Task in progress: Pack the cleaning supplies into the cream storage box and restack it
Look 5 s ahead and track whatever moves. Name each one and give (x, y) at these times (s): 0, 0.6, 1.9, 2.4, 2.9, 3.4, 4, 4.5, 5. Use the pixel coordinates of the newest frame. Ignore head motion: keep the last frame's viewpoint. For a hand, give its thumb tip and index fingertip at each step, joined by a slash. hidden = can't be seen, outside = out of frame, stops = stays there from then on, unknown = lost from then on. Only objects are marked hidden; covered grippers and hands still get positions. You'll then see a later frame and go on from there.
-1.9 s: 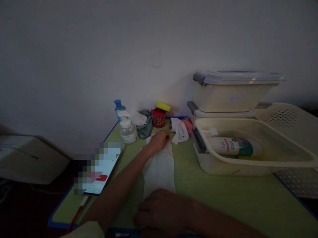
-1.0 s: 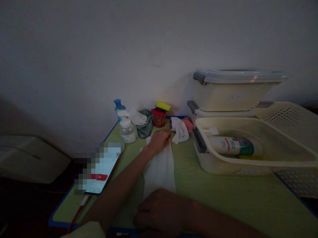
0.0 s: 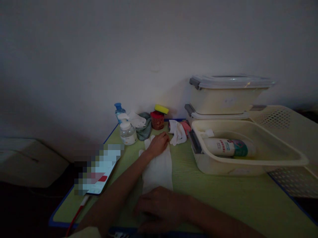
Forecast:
left hand: (167, 140)/(168, 141) (153, 134)/(156, 133) (149, 138)/(151, 137) (148, 138)/(152, 138) (150, 137)/(152, 138) (150, 135)/(152, 136) (147, 134)/(150, 134) (148, 139)/(149, 139) (147, 139)/(149, 139)
right hand: (140, 235)/(136, 218) (152, 183)/(152, 183) (154, 180)/(151, 181) stops

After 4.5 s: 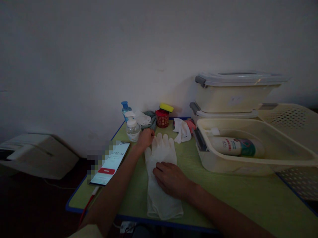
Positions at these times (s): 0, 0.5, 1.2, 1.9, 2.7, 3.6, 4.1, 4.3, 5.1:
left hand: (153, 136)/(154, 136) (152, 136)/(154, 137) (145, 146)/(147, 145) (147, 147)/(147, 146) (146, 146)/(147, 146) (147, 145)/(147, 145) (146, 147)/(146, 146) (146, 146)/(146, 147) (164, 155)/(163, 148)
right hand: (158, 177)/(156, 176) (158, 177)/(155, 176) (158, 177)/(155, 175) (158, 177)/(155, 176) (158, 177)/(155, 176) (151, 206)/(144, 174) (150, 209)/(142, 174) (150, 208)/(142, 175) (165, 163)/(162, 151)

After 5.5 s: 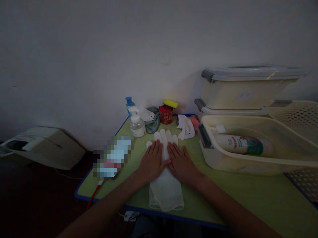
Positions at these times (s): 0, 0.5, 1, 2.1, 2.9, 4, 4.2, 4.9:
left hand: (168, 159)/(162, 144) (150, 149)/(145, 138) (151, 150)/(147, 143) (152, 152)/(152, 150) (149, 156)/(157, 158) (153, 160)/(159, 155) (155, 168)/(158, 156) (151, 166)/(158, 158)
right hand: (167, 160)/(166, 147) (167, 160)/(166, 147) (165, 156)/(160, 145) (157, 146)/(154, 138) (156, 145)/(154, 138) (156, 145)/(154, 138) (156, 145)/(154, 138) (150, 160)/(149, 159)

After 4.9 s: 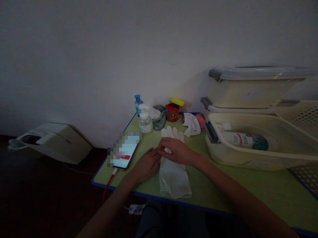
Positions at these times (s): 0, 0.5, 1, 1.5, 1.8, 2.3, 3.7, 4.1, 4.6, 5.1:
pair of white rubber gloves: (173, 163) (172, 161) (172, 160) (172, 158) (173, 159) (174, 173) (172, 148) stops
left hand: (160, 160)/(166, 153) (159, 160)/(166, 151) (159, 160)/(165, 152) (159, 160)/(166, 152) (158, 168)/(166, 153) (156, 177)/(166, 167) (161, 156)/(162, 151) (160, 156)/(160, 144) (160, 160)/(172, 147) (176, 160)/(175, 145)
right hand: (160, 153)/(159, 152) (169, 202)/(172, 191) (170, 194)/(167, 186) (174, 183)/(170, 180) (175, 182)/(167, 175) (176, 216)/(164, 201) (171, 129)/(164, 123) (170, 132)/(164, 126) (170, 131)/(165, 125) (166, 130)/(162, 125)

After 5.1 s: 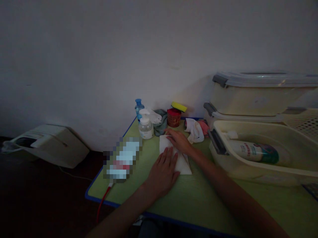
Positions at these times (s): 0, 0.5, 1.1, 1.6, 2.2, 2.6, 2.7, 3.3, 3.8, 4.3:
pair of white rubber gloves: (174, 157) (174, 158) (171, 156) (172, 155) (172, 154) (172, 153) (172, 152) (172, 154) (177, 165) (175, 182)
left hand: (178, 171)/(178, 154) (178, 173)/(179, 156) (178, 173)/(178, 157) (180, 175)/(178, 156) (177, 172)/(178, 157) (169, 168)/(175, 157) (168, 165)/(174, 157) (165, 139)/(159, 142) (167, 150)/(163, 151) (169, 160)/(167, 162)
right hand: (167, 137)/(163, 131) (166, 140)/(166, 133) (177, 166)/(175, 163) (190, 172)/(183, 172) (186, 173)/(180, 172) (188, 166)/(182, 167) (188, 164)/(183, 164) (190, 137)/(186, 139) (201, 152)/(195, 153) (186, 160)/(183, 160)

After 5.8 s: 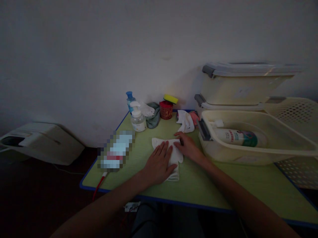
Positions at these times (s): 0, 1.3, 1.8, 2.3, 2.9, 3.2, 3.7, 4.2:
left hand: (176, 165)/(173, 147) (176, 165)/(174, 152) (176, 165)/(174, 150) (176, 164)/(172, 144) (176, 164)/(171, 146) (176, 164)/(171, 146) (177, 164)/(171, 146) (167, 148)/(168, 139)
right hand: (176, 143)/(173, 137) (178, 144)/(177, 137) (177, 146)/(177, 139) (176, 147)/(177, 139) (174, 149)/(174, 142) stops

